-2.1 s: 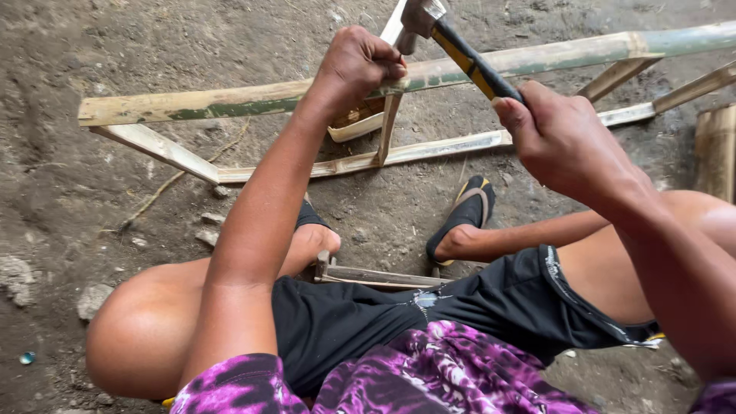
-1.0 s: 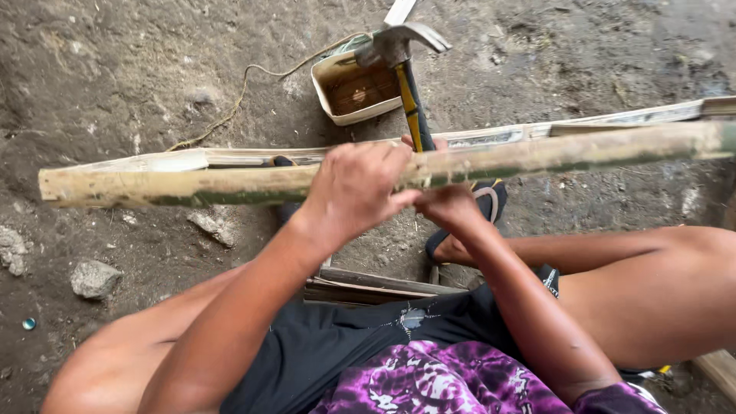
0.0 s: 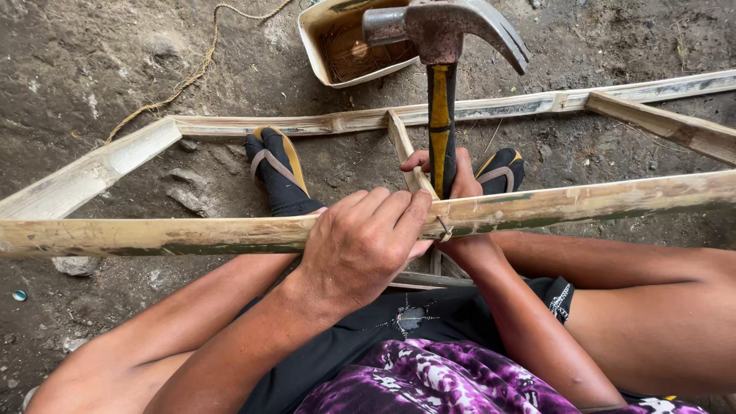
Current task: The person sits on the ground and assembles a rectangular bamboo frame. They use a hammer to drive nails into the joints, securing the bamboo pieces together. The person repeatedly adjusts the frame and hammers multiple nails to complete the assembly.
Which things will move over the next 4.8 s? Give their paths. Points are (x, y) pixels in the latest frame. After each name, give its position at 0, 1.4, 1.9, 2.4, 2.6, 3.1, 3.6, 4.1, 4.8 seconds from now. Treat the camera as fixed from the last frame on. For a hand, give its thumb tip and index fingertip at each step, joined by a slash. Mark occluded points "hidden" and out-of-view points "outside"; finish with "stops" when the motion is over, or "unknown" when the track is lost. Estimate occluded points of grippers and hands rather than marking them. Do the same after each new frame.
claw hammer with yellow and black handle: (440, 92) (633, 234) (570, 215) (597, 159) hidden outside (549, 137) (527, 82) (549, 58)
rectangular bamboo frame: (446, 219) (478, 111) (477, 111) (482, 90) (477, 99) (477, 93) (458, 84) (467, 79) (467, 79)
left hand: (423, 250)/(425, 194) (444, 187)/(384, 121) (444, 165)/(381, 119) (443, 157)/(380, 108) (437, 155)/(371, 118) (438, 153)/(373, 112) (443, 147)/(382, 98) (400, 138)/(400, 126) (404, 38)/(395, 41)
right hand: (402, 188)/(427, 163) (610, 366)/(618, 347) (635, 305)/(604, 316) (638, 280)/(628, 288) outside (698, 385)/(643, 345) (593, 238)/(601, 246) (524, 173)/(536, 200) (529, 167)/(521, 191)

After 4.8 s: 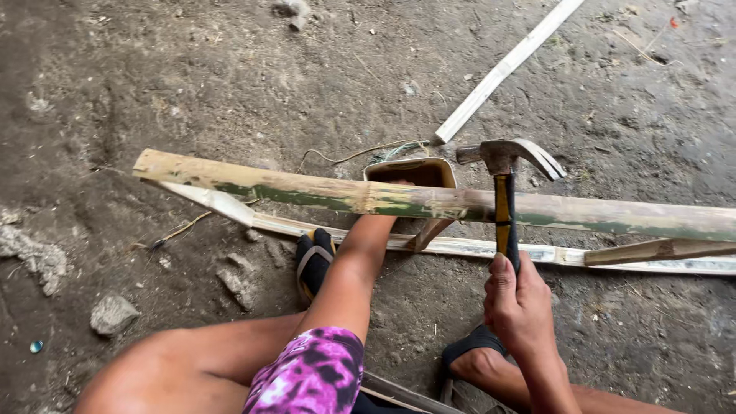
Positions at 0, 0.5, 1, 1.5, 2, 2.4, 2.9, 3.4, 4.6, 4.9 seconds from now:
claw hammer with yellow and black handle: (504, 198) (502, 194) (500, 202) (534, 226) (527, 246) (525, 252) (523, 258) (502, 258) (724, 320) (503, 246)
rectangular bamboo frame: (460, 205) (460, 205) (460, 205) (474, 199) (473, 200) (473, 194) (476, 191) (465, 208) (450, 182) (457, 176)
left hand: (412, 182)/(406, 183) (401, 173)/(399, 177) (431, 237)/(431, 232) (457, 180)/(458, 173) (463, 188)/(463, 181) (461, 190)/(459, 184) (457, 184)/(458, 184) (455, 205)/(451, 189) (391, 178)/(393, 185) (393, 177)/(393, 185)
right hand: (496, 259)/(493, 278) (495, 250)/(493, 265) (492, 250)/(494, 265) (521, 275)/(509, 284) (523, 294)/(521, 312) (537, 307)/(540, 321) (551, 312)/(556, 331) (531, 308)/(539, 323) (652, 334)/(615, 333) (527, 299)/(537, 310)

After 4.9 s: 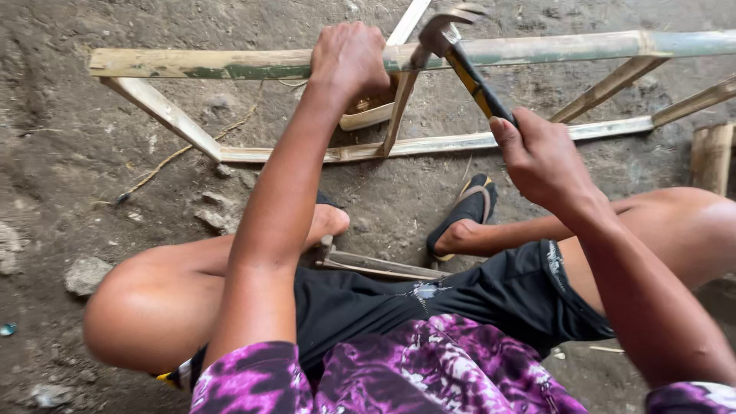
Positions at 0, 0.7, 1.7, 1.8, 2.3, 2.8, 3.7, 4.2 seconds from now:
claw hammer with yellow and black handle: (467, 74) (547, 46) (459, 194) (459, 194) (459, 194) (459, 194) hidden hidden
rectangular bamboo frame: (420, 56) (419, 63) (436, 62) (428, 68) (445, 59) (570, 116) outside outside
left hand: (361, 73)/(363, 78) (359, 74)/(362, 78) (416, 43)/(397, 63) (404, 52)/(394, 66) (95, 43)/(106, 73) (312, 108)/(341, 136) (631, 142)/(611, 115) (695, 199)/(680, 198)
right hand: (495, 126)/(506, 143) (528, 123)/(521, 137) (445, 108)/(439, 99) (452, 70)/(434, 68) (491, 51)/(485, 37) outside (700, 258)/(713, 261) outside

